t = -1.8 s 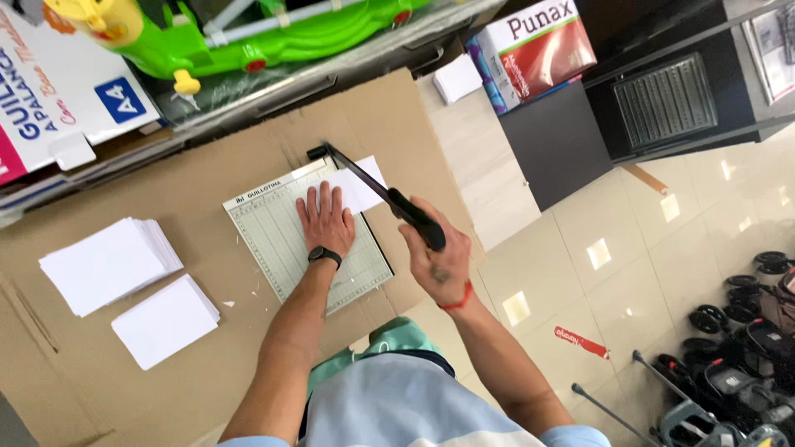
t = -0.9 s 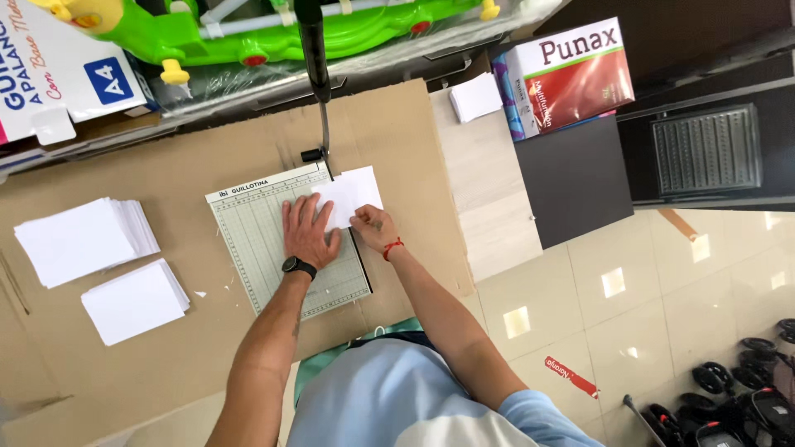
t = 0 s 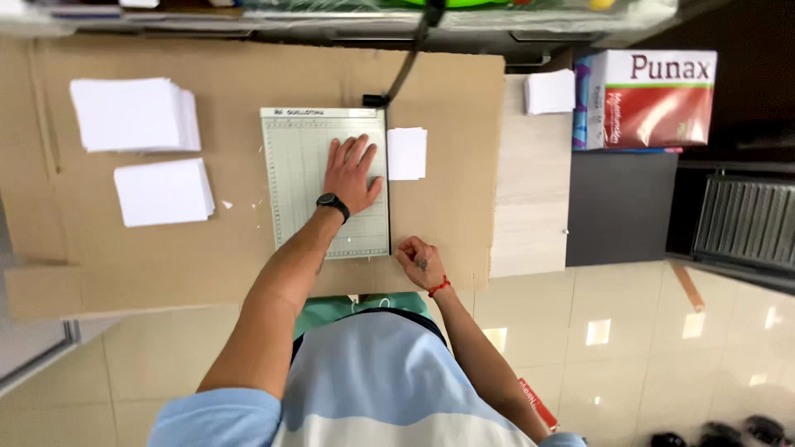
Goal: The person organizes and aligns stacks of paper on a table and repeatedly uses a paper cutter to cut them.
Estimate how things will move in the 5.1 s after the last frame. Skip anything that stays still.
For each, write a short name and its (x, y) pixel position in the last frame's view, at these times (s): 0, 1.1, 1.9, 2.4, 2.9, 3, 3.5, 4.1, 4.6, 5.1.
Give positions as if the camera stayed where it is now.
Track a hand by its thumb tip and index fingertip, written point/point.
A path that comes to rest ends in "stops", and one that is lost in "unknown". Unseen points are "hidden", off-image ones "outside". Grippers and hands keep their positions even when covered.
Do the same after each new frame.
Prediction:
thin bunch of white paper sheets: hidden hidden hidden hidden hidden hidden (153, 181) (305, 192) (321, 217) (331, 216)
left hand: (381, 178)/(376, 145) (218, 290)/(210, 276) (214, 286)/(209, 273) (210, 285)/(206, 273) (205, 282)/(202, 270) (203, 275)/(197, 264) (202, 274)/(200, 262) (223, 254)/(235, 245) (297, 222)/(300, 211) (309, 225)/(311, 206)
right hand: (399, 252)/(400, 248) (201, 211)/(178, 189) (199, 196)/(169, 172) (196, 206)/(162, 168) (199, 212)/(165, 177) (200, 210)/(166, 175) (181, 190)/(174, 184) (329, 205)/(326, 192) (326, 222)/(328, 211) (340, 221)/(340, 212)

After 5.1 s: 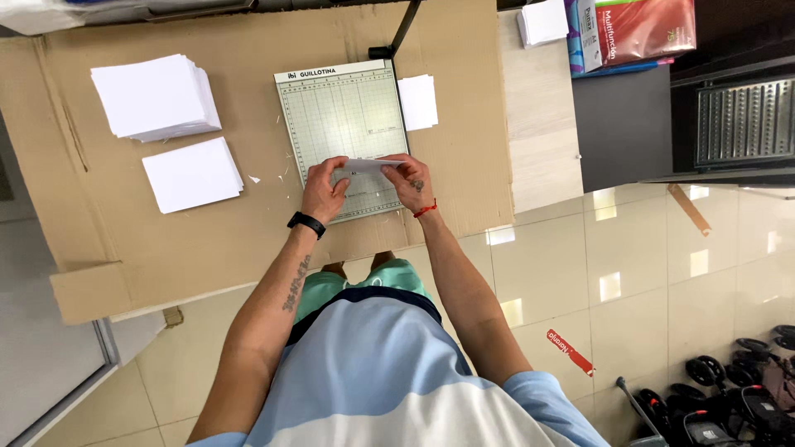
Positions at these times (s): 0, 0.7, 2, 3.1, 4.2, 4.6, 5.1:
black paper cutter lever: (411, 11) (411, 11) (411, 11) (411, 11) outside (428, 138) (461, 100)
thin bunch of white paper sheets: (369, 165) (363, 172) (378, 179) (397, 103) (408, 97) stops
left hand: (348, 180)/(348, 159) (346, 182)/(346, 162) (352, 174)/(353, 188) (384, 116)/(384, 98) (399, 114)/(397, 95) stops
right hand: (379, 168)/(379, 157) (367, 174)/(369, 166) (396, 174)/(401, 171) (416, 109)/(418, 109) outside (446, 214)/(456, 194) (474, 142)/(493, 121)

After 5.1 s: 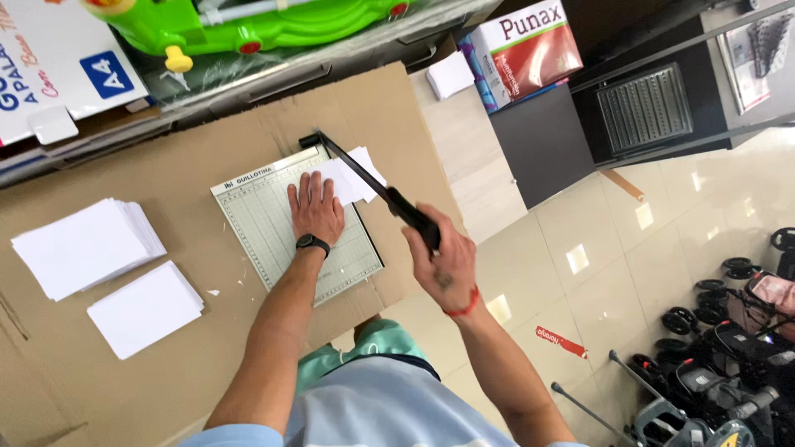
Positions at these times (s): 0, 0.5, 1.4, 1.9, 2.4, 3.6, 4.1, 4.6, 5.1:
black paper cutter lever: (384, 194) (346, 47) (322, 88) stops
small stack of cut paper pieces: (370, 171) (370, 171) (370, 171) (382, 202) (434, 286) (286, 257) (284, 258) (312, 260) (435, 201)
left hand: (337, 194)/(330, 176) (342, 186)/(335, 167) (343, 190)/(333, 169) (381, 209)/(380, 180) (423, 288)/(423, 250) (272, 264)/(276, 258) (273, 268)/(278, 258) (294, 264)/(288, 241) (340, 287)/(330, 278)
right hand: (406, 229)/(419, 206) (352, 19)/outside (383, 179)/(393, 177) (423, 271)/(426, 283) (436, 288)/(439, 285) (294, 255)/(282, 253) (307, 260)/(289, 254) (328, 258)/(320, 247) (437, 209)/(442, 203)

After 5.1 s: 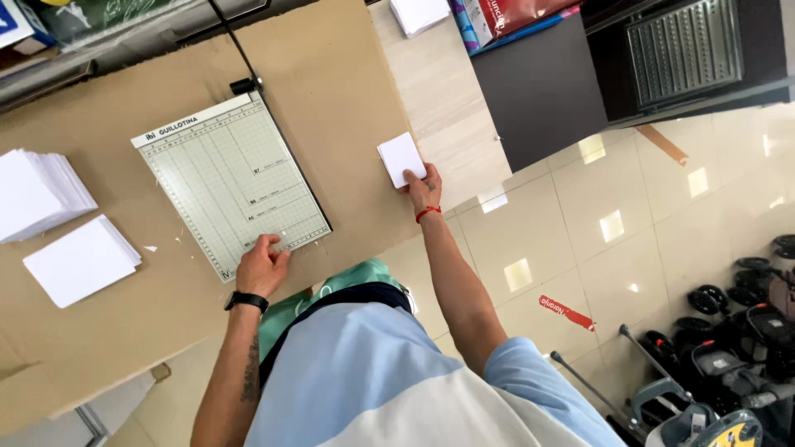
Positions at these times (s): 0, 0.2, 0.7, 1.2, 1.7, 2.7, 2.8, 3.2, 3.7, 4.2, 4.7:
thin bunch of white paper sheets: hidden hidden hidden hidden hidden hidden hidden (60, 250) (85, 242) (199, 259) (264, 216)
left hand: (289, 252)/(280, 242) (296, 256)/(288, 246) (269, 268)/(266, 261) (121, 328)/(121, 325) (103, 330)/(98, 334) (108, 331)/(104, 336) (106, 332)/(102, 336) (104, 333)/(101, 338) (97, 304)/(100, 280) (167, 270)/(172, 263) (245, 229)/(246, 219)
right hand: (405, 170)/(413, 162) (399, 191)/(420, 183) (250, 283)/(251, 279) (102, 288)/(60, 263) (103, 274)/(64, 253) (109, 272)/(64, 253) (118, 275)/(63, 253) (88, 268)/(55, 251) (95, 242)/(96, 232) (226, 252)/(221, 241) (281, 209)/(271, 198)

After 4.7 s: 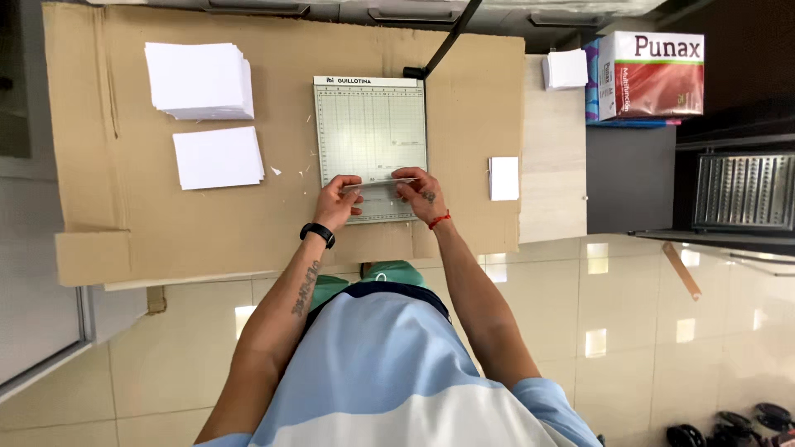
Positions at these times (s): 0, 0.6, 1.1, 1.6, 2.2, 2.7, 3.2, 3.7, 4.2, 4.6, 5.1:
thin bunch of white paper sheets: (379, 184) (378, 181) (369, 180) (376, 173) (396, 167) (411, 181) (401, 188) (422, 132) (418, 125) stops
left hand: (357, 189)/(361, 181) (354, 183)/(359, 180) (346, 178)/(346, 190) (351, 167)/(351, 180) (383, 169)/(383, 178) (359, 165)/(391, 179) (374, 181)/(374, 182) (403, 140)/(402, 124) (409, 137)/(408, 121) stops
right hand: (397, 184)/(394, 170) (401, 176)/(399, 175) (396, 178)/(400, 185) (389, 188)/(388, 195) (407, 188)/(407, 193) (442, 185)/(432, 180) (451, 186)/(449, 169) (436, 139)/(436, 147) (433, 128)/(433, 135) stops

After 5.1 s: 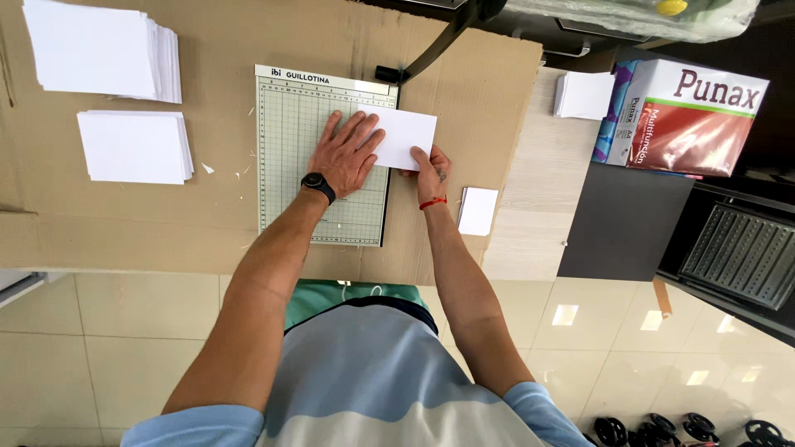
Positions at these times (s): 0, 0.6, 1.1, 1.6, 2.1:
black paper cutter lever: (458, 25) (458, 25) (458, 25) (458, 25) (400, 191)
right hand: (412, 144)/(411, 149) (411, 144)/(411, 149) (414, 143)/(412, 148) outside (378, 295)/(389, 297)

